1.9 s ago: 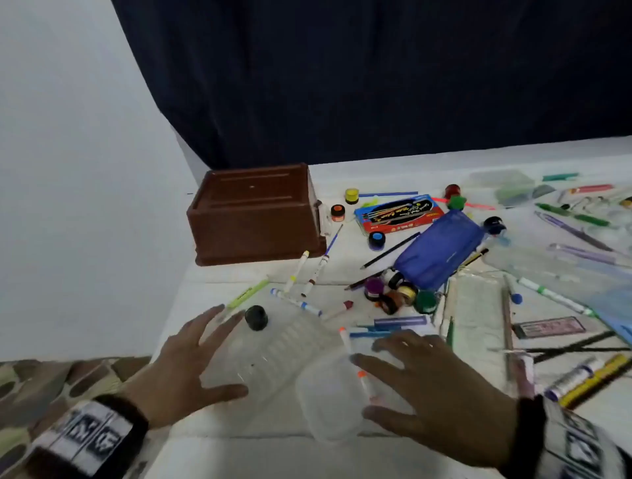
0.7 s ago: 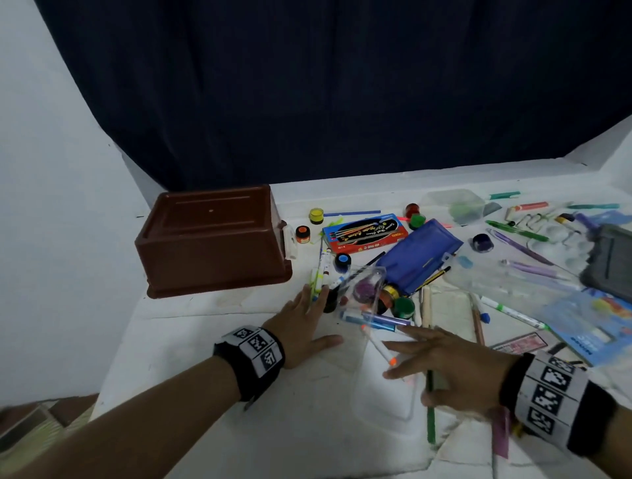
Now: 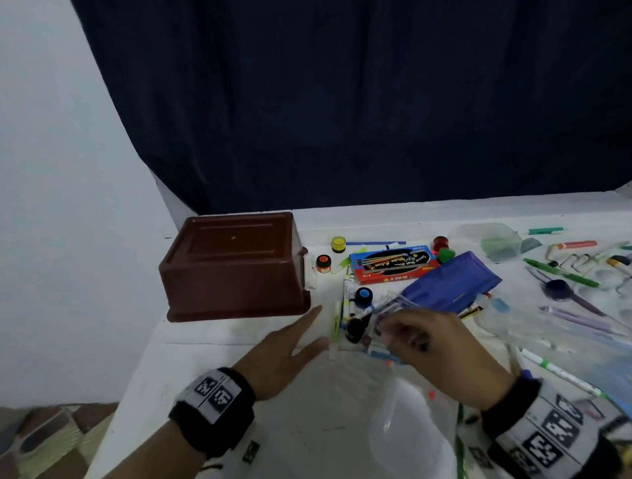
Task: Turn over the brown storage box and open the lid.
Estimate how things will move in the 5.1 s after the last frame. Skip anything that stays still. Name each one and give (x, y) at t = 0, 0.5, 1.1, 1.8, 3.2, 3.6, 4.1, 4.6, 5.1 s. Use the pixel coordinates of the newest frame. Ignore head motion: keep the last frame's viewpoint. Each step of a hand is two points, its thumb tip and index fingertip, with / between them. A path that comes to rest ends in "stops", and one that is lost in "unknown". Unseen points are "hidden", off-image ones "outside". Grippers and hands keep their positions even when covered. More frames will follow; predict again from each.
brown storage box: (235, 267) (236, 266) (215, 288) (201, 395) (207, 439) stops
gray storage box lid: outside outside outside outside outside outside outside (623, 367) (553, 312)
clear ribbed plastic tray: (380, 326) hidden hidden hidden (387, 357) stops
left hand: (326, 340)/(323, 301) (169, 244)/(167, 241) (150, 329)/(107, 258) (18, 424)/(20, 350) outside outside outside outside outside
right hand: (383, 339)/(380, 336) (281, 235)/(293, 236) (276, 276)/(300, 243) (312, 372)/(316, 333) outside outside outside outside outside

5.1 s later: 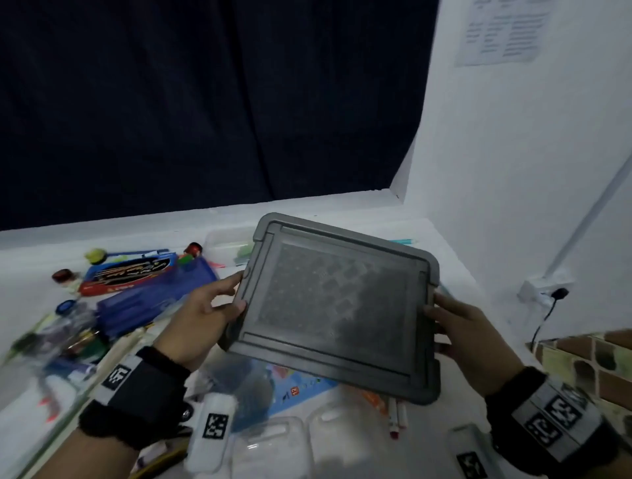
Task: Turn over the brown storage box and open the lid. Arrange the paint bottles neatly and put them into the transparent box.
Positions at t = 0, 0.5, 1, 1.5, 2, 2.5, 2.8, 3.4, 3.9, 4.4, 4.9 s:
gray storage box lid: (334, 306) (112, 291) outside outside outside outside outside outside stops
long transparent box: (126, 397) (126, 397) (126, 397) (126, 397) (126, 397) (126, 397) (126, 397) (126, 397) (126, 397) (125, 392) (121, 332)
long translucent box lid: (199, 335) (199, 335) (199, 335) (199, 335) (199, 335) (199, 335) (199, 335) (199, 335) (199, 335) (206, 336) (198, 297)
left hand: (241, 301)/(244, 271) outside outside outside outside outside outside outside (39, 416)/(68, 385) (116, 423)/(119, 382) (100, 377)/(113, 312)
right hand: (426, 305)/(411, 294) (247, 256)/(234, 268) outside outside outside outside outside outside (178, 356)/(205, 325) (189, 365)/(217, 307) (187, 330)/(217, 311)

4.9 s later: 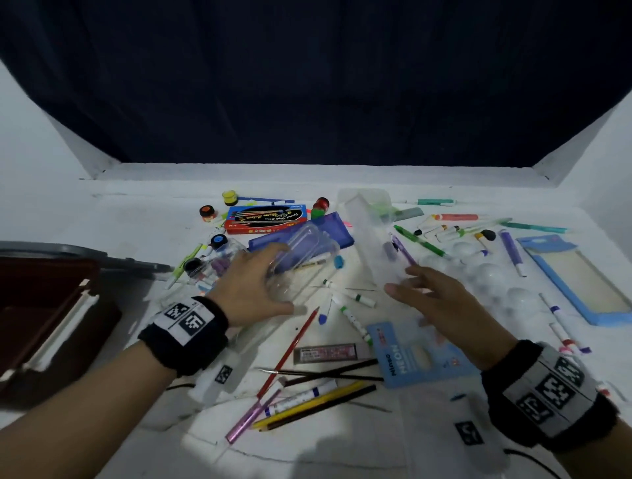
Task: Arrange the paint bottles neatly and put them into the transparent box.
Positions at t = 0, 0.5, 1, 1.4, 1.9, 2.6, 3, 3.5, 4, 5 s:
long transparent box: (291, 272) (301, 337) outside (326, 430) (266, 415) (274, 428) (268, 451) (263, 389) (276, 380) (268, 373)
long translucent box lid: (383, 252) (386, 275) (322, 357) (292, 338) (273, 392) (283, 413) (276, 441) (268, 385) (277, 379) (285, 380)
clear ribbed plastic tray: (198, 284) (198, 284) (198, 284) (198, 284) (198, 284) (198, 284) (198, 284) (198, 284) (198, 284) (209, 277)
left hand: (301, 309)/(292, 252) (282, 408)/(296, 308) outside/(288, 431) (269, 443)/(296, 369) (178, 452)/(177, 367) (192, 430)/(214, 367) (195, 409)/(222, 375) (223, 419)/(232, 347) (224, 413)/(231, 346) (218, 301)/(224, 259)
right hand: (390, 282)/(398, 269) (407, 307)/(396, 290) (342, 412)/(331, 351) (318, 415)/(322, 335) (299, 441)/(291, 357) (314, 466)/(290, 369) outside/(284, 390) (294, 436)/(288, 342) (320, 419)/(322, 352) (279, 320)/(283, 305)

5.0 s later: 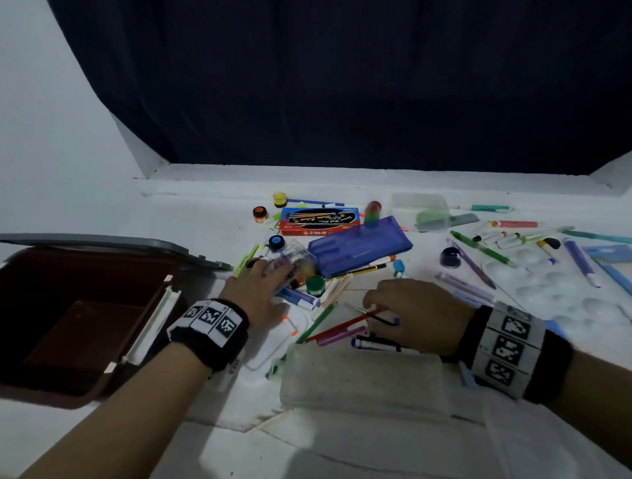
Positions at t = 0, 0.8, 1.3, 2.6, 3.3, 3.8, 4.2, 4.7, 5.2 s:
black paint bottle: (256, 272) (256, 272) hidden (270, 299) (294, 386) (296, 384) (296, 384) (296, 385) (295, 389)
teal green paint bottle: (315, 285) (316, 284) (350, 266) (358, 330) (320, 387) stops
clear ribbed plastic tray: (276, 277) (243, 319) hidden hidden (233, 333) stops
left hand: (287, 301)/(291, 259) (248, 350)/(244, 333) (258, 278)/(256, 268) (286, 317)/(274, 294) (302, 400)/(303, 369) (300, 393)/(312, 372) (298, 395)/(305, 377) (297, 395)/(306, 377) (291, 298)/(292, 290)
right hand: (364, 322)/(362, 307) (319, 291)/(309, 283) (343, 268)/(351, 261) (353, 341)/(358, 318) (317, 397)/(316, 379) (315, 398)/(316, 381) (318, 401)/(318, 386) (318, 403)/(315, 380) (324, 299)/(323, 295)

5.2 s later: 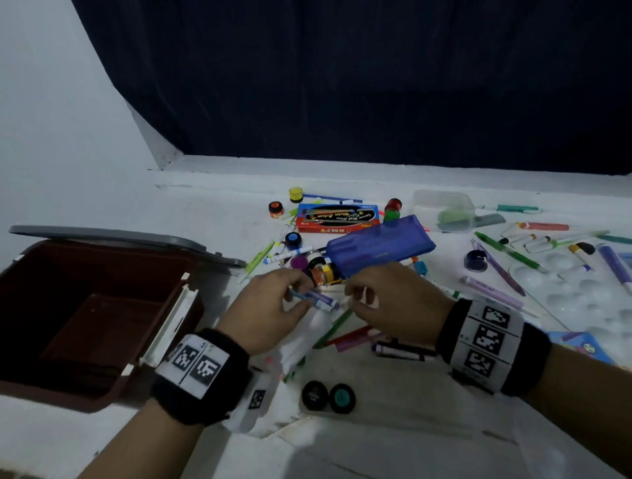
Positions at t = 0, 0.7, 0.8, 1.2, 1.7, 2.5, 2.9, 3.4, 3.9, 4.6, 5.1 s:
brown paint bottle: (318, 276) (321, 263) (321, 261) (323, 251) (367, 382) (372, 398) stops
ochre yellow paint bottle: (329, 272) (327, 269) (328, 271) (376, 245) (413, 388) (400, 401) stops
purple paint bottle: (299, 263) (299, 263) (299, 263) (299, 263) (299, 263) (299, 263) (299, 263) (299, 263) (301, 261) (321, 217) (416, 344)
white paint bottle: (316, 262) (316, 262) (316, 262) (316, 262) (316, 262) (316, 262) (316, 262) (316, 262) (316, 261) (370, 224) (472, 353)
left hand: (312, 300)/(313, 291) (317, 277)/(313, 265) (319, 274)/(315, 267) (335, 264)/(339, 241) (378, 403)/(381, 371) (383, 418)/(390, 392) (379, 423)/(382, 386) (323, 292)/(320, 283) (305, 259)/(302, 254) (320, 218)/(336, 195) (428, 361)/(425, 333)
right hand: (347, 303)/(345, 299) (330, 270)/(324, 259) (331, 270)/(326, 261) (373, 254)/(372, 241) (400, 396)/(395, 374) (392, 415)/(380, 389) (388, 425)/(389, 403) (373, 291)/(370, 288) (321, 257)/(308, 252) (367, 218)/(357, 215) (464, 366)/(458, 348)

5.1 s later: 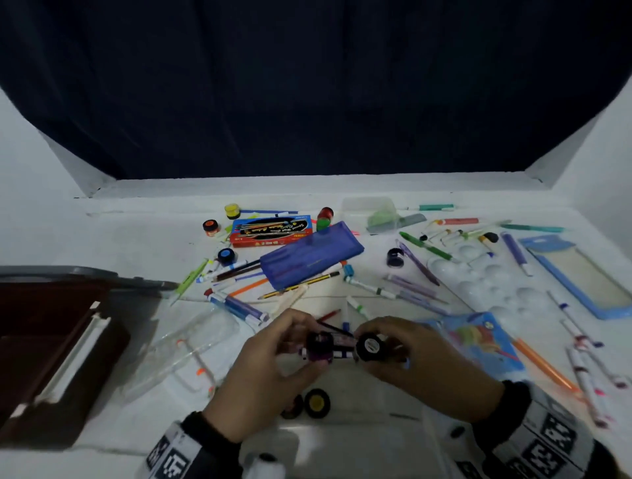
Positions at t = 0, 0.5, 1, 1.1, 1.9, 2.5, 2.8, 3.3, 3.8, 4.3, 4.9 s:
purple paint bottle: (319, 346) (340, 402) (344, 400) stops
white paint bottle: (371, 347) (373, 403) stops
blue paint bottle: (226, 257) (226, 257) (226, 257) (226, 257) (226, 257) (228, 257) (232, 250) (239, 239) (337, 366) (341, 373) (342, 375)
dark violet paint bottle: (395, 257) (395, 257) (395, 257) (395, 257) (395, 256) (361, 236) (336, 259) (355, 285) (371, 359) (367, 373) (367, 374)
left hand: (327, 360)/(322, 334) (355, 416)/(357, 391) (356, 410)/(362, 401) (355, 413)/(359, 402) (339, 369)/(348, 365) (248, 256)/(243, 241) (235, 254)/(233, 246) (248, 245)/(242, 237) (352, 382)/(351, 362) (345, 377)/(347, 358) (346, 369)/(342, 347)
right hand: (362, 360)/(356, 344) (364, 422)/(361, 398) (355, 423)/(364, 399) (355, 428)/(367, 404) (390, 255)/(392, 246) (350, 243)/(355, 236) (325, 267)/(331, 254) (349, 300)/(355, 278) (356, 382)/(354, 353) (358, 378)/(354, 371) (363, 377)/(357, 350)

